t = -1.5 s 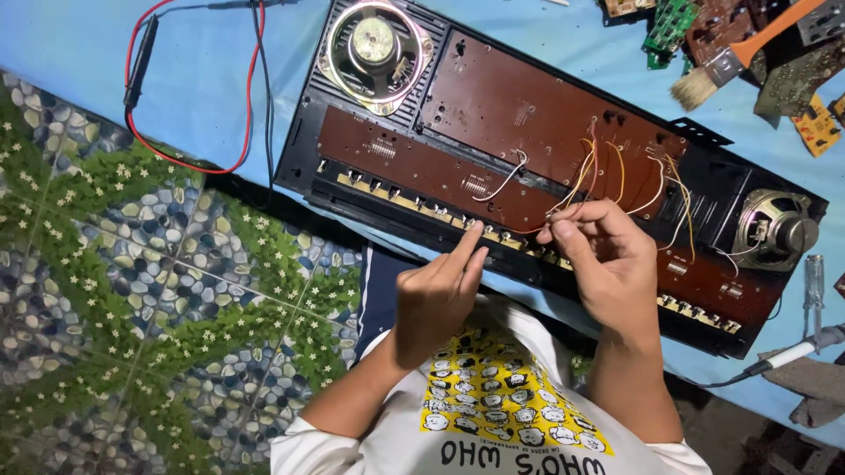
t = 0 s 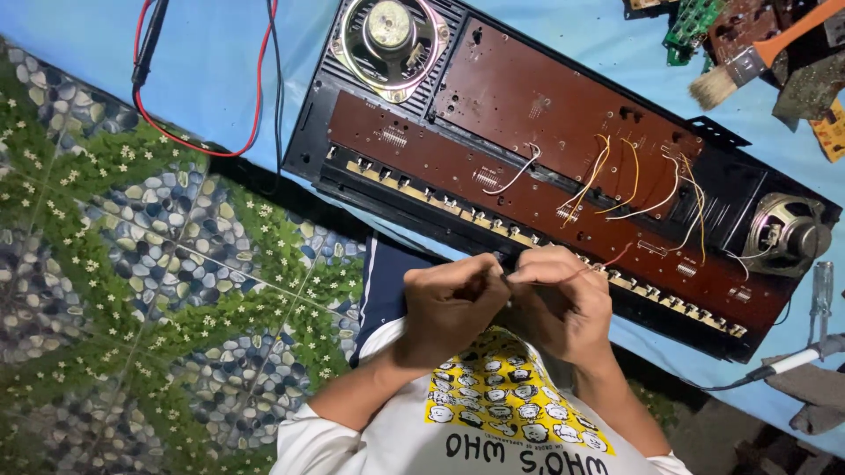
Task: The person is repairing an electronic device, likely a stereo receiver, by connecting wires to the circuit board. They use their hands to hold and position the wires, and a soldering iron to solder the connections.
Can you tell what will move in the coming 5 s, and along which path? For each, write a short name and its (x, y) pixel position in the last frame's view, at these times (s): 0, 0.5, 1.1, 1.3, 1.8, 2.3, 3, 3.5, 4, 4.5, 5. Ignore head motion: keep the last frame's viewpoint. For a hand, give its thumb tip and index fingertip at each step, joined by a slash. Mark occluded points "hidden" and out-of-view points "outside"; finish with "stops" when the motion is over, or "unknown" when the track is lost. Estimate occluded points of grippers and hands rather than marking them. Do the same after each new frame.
thin red wire: (597, 267) (599, 226) (591, 200) (588, 197) (569, 231) (565, 239) (567, 238) (569, 238) (568, 238) (567, 238) (563, 232)
left hand: (501, 268)/(508, 266) (457, 232)/(462, 225) (457, 223)/(462, 205) (455, 223)/(461, 204) (456, 233)/(463, 217) (464, 236)/(475, 213) (496, 227)/(500, 210) (499, 226)/(501, 209) stops
right hand: (511, 284)/(510, 279) (536, 230)/(539, 223) (524, 212)/(523, 206) (521, 211)/(521, 206) (513, 211)/(511, 204) (511, 208)/(511, 202) (510, 214)/(507, 210) (509, 212)/(509, 210) (509, 208)/(508, 206) (514, 217)/(512, 201) (519, 216)/(520, 211)

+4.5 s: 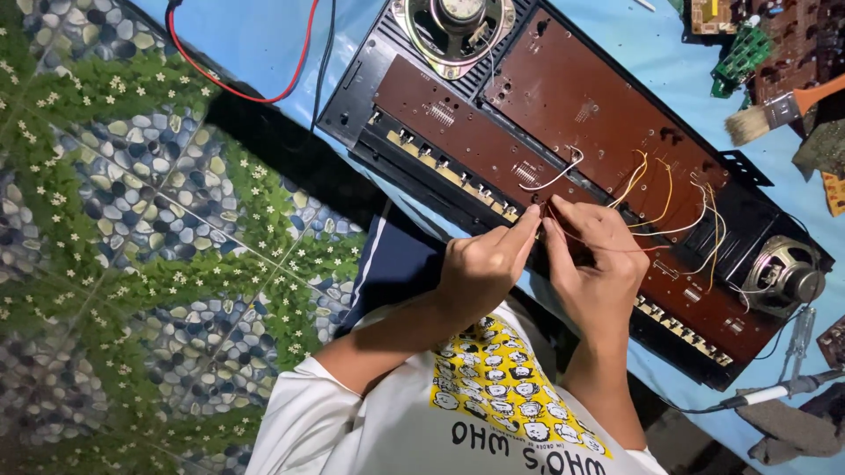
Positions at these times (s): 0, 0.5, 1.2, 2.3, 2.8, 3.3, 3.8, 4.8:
thin red wire: (602, 248) (596, 241) (593, 232) (593, 231) (592, 232) (594, 241) (588, 242) (591, 234)
right hand: (548, 218)/(552, 201) (551, 218)/(554, 213) (555, 211)/(551, 213) (557, 212)/(547, 206) (558, 210)/(545, 207) (563, 208)/(553, 202) (555, 210)/(549, 203) (553, 209)/(549, 204)

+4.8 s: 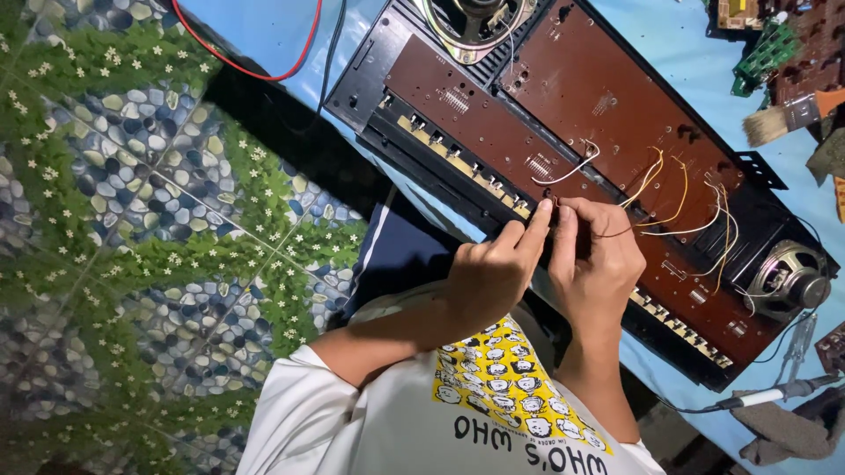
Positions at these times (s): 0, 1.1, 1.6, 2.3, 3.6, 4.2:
thin red wire: (606, 236) (599, 240) (605, 239) (605, 238) (588, 248) (609, 236)
left hand: (537, 228)/(546, 197) (537, 231)/(552, 198) (537, 231)/(551, 198) (533, 234)/(550, 204) (532, 250)/(534, 215) (530, 253)/(535, 218)
right hand: (570, 208)/(565, 202) (568, 208)/(563, 203) (572, 207)/(564, 205) (566, 205)/(560, 206) (556, 201)/(557, 198) (550, 204)/(556, 202)

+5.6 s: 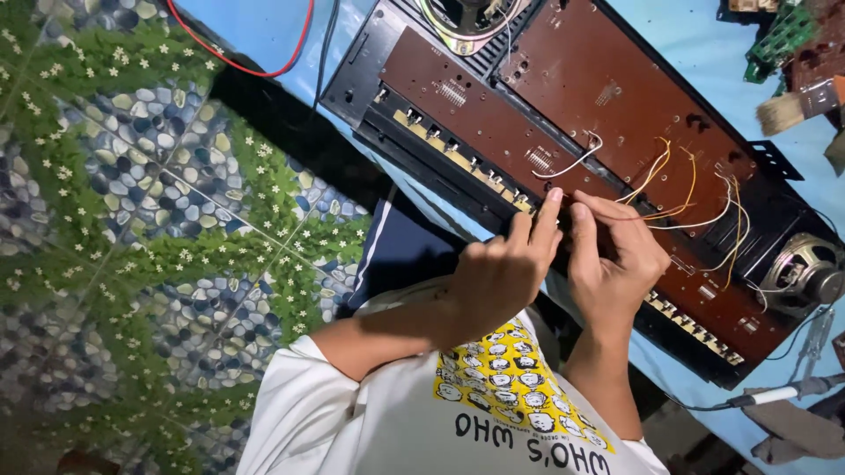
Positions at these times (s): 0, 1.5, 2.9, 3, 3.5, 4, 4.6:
thin red wire: (626, 219) (593, 210) (582, 198) (581, 198) (582, 197) (580, 189) (581, 197)
left hand: (552, 230)/(553, 186) (562, 234)/(548, 184) (556, 231)/(541, 187) (555, 230)/(542, 186) (557, 232)/(543, 187) (555, 228)/(539, 184) (564, 271)/(545, 215)
right hand: (579, 203)/(577, 195) (631, 195)/(618, 191) (626, 172)/(642, 182) (627, 173)/(643, 185) (616, 164)/(632, 174) (608, 153)/(617, 153) (626, 186)/(626, 168)

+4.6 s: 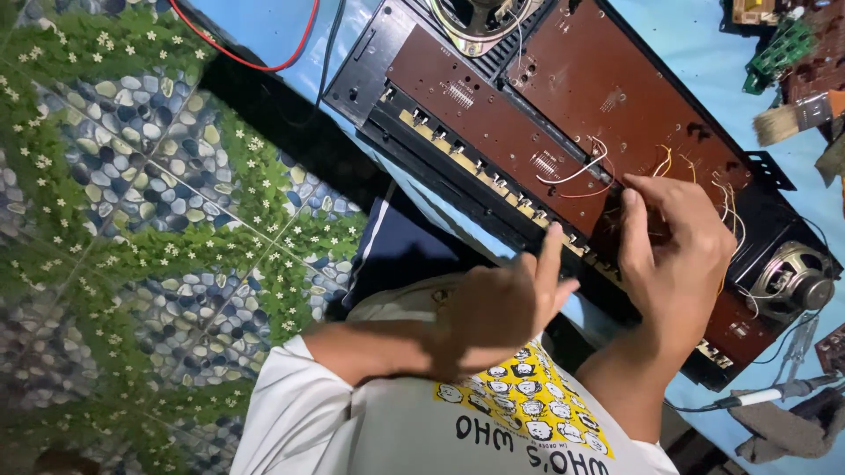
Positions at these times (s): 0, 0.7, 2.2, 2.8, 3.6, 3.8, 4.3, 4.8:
left hand: (569, 279)/(553, 222) (411, 238)/(393, 240) (449, 213)/(432, 196) (454, 209)/(438, 218) (443, 217)/(430, 188) (443, 218)/(428, 185) (439, 219)/(426, 194) (422, 226)/(410, 206)
right hand: (635, 196)/(636, 178) (722, 148)/(763, 98) (706, 2)/(709, 5) outside outside outside outside outside

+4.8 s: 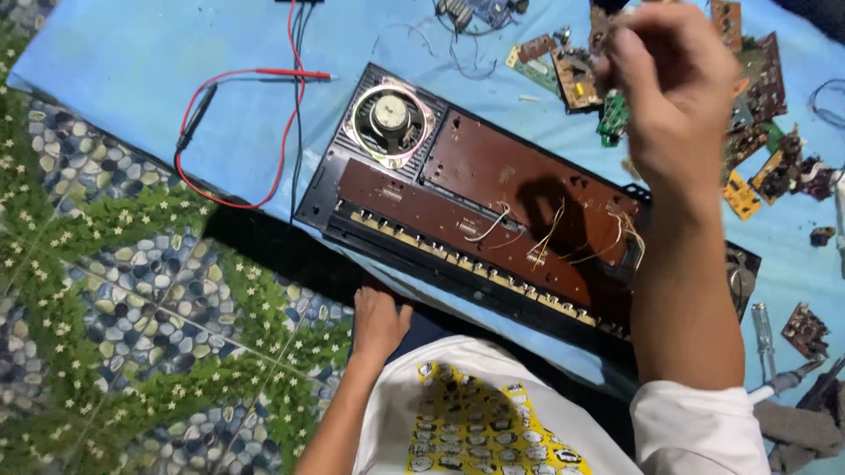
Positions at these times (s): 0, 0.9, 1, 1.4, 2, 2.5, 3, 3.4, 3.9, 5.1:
thin white wire: hidden (519, 338) (525, 333) (530, 325) (530, 319) (477, 297) (546, 283) (553, 282) (533, 308) hidden
left hand: (406, 304)/(393, 291) (488, 358)/(486, 356) (486, 355)/(484, 352) (485, 362)/(490, 359) (500, 358)/(500, 347) (500, 347)/(492, 314) (504, 349)/(509, 326) (500, 340)/(505, 316) (486, 325)/(497, 294) (444, 261)/(444, 249)
right hand: (615, 35)/(616, 27) (576, 299)/(568, 291) (596, 287)/(591, 281) (604, 278)/(603, 267) (546, 287)/(537, 281) (532, 299)/(524, 291) (553, 293)/(542, 286) (561, 291)/(549, 286) (578, 272)/(571, 265) (470, 225)/(470, 221)

